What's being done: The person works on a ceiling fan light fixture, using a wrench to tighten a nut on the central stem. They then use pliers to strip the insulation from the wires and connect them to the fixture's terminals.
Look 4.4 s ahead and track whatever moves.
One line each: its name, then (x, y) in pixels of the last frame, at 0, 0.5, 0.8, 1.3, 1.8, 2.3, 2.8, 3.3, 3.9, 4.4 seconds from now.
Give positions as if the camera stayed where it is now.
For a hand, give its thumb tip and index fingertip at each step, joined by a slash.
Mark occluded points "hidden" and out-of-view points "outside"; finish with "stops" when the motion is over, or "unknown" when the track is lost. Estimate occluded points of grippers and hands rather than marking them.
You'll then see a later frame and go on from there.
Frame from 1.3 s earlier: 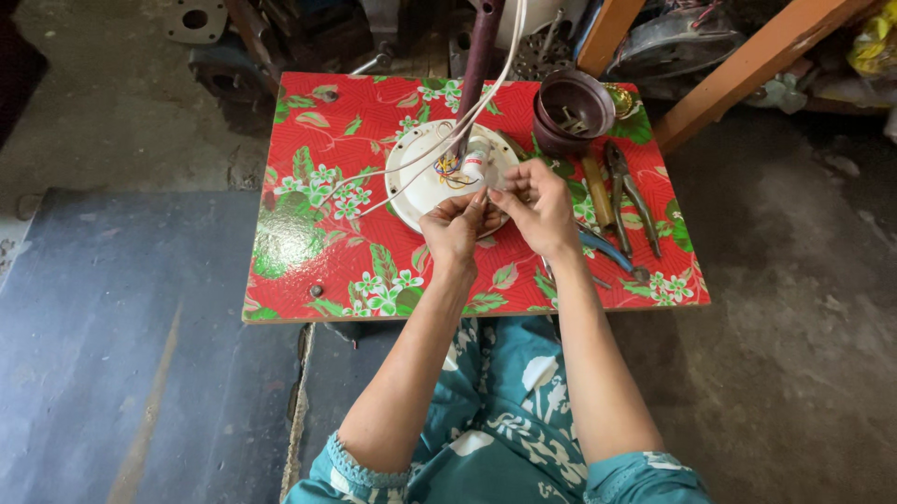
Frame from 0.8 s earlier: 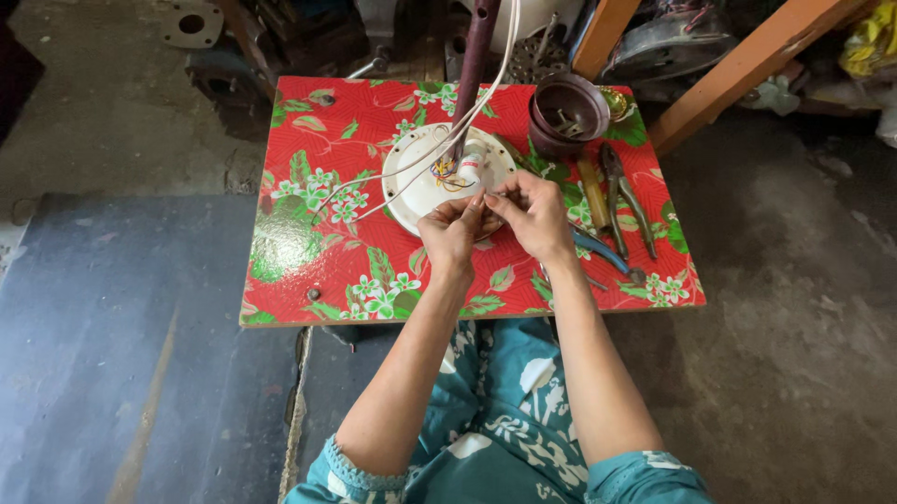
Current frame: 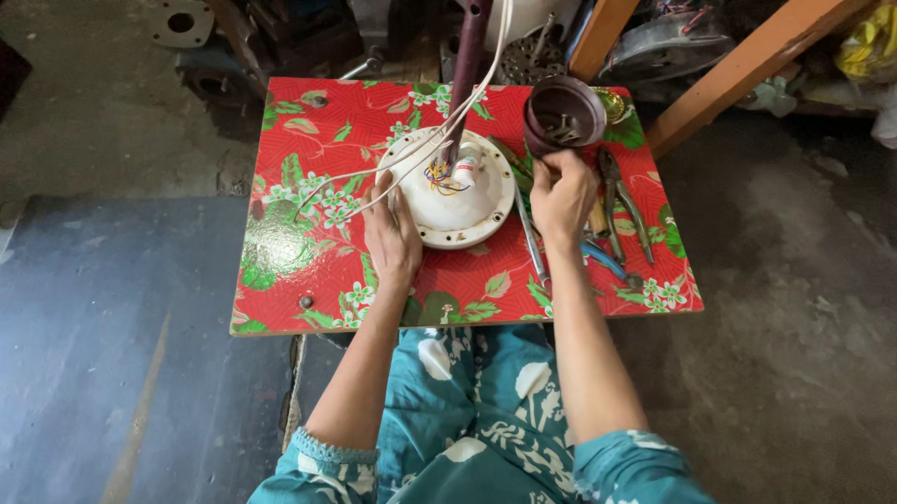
large rusty combination pliers: (617, 192) (595, 195) (595, 193) (525, 173) (441, 209) (437, 216) (443, 218) (440, 217) (411, 189) (369, 165)
left hand: (398, 192)/(386, 173) (397, 194)/(385, 173) (396, 193)/(386, 173) (524, 205)/(496, 183) (479, 241)/(475, 221) (468, 243)/(472, 235) (471, 238)/(477, 233) (472, 237)/(476, 230) (441, 213)/(437, 217) (386, 183)/(377, 192)
right hand: (540, 163)/(548, 160) (587, 196)/(613, 194) (596, 199)/(611, 198) (525, 172)/(523, 162) (501, 173)/(502, 164) (496, 183)/(499, 167) (498, 182)/(499, 166) (498, 182)/(499, 166) (514, 187)/(514, 171) (519, 193)/(515, 176)

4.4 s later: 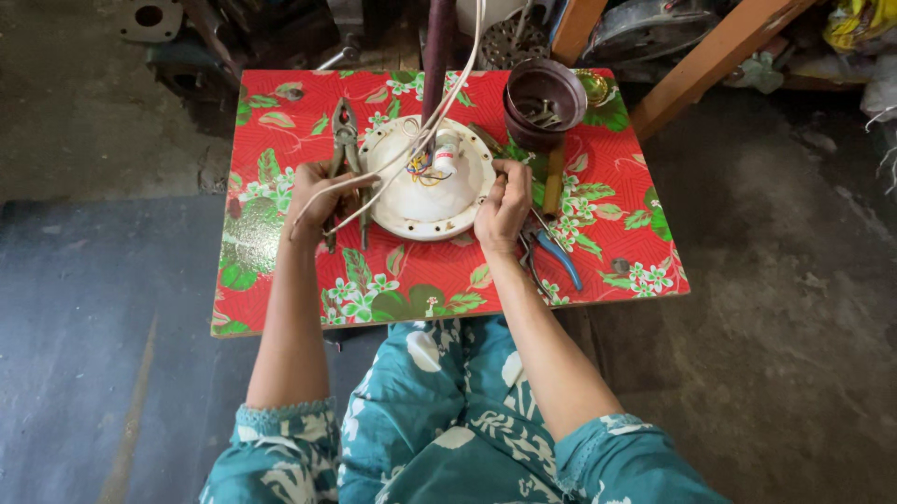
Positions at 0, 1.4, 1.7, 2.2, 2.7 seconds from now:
green-handled screwdriver: hidden (447, 174) (452, 185) (466, 197) (458, 197)
left hand: (366, 175)/(358, 184) (440, 191)/(409, 156) (441, 201)/(422, 193) (461, 214)/(445, 199) (455, 213)/(439, 208)
right hand: (503, 181)/(498, 163) (467, 184)/(454, 163) (474, 190)/(486, 166) (492, 183)/(501, 172) (492, 179)/(502, 170)

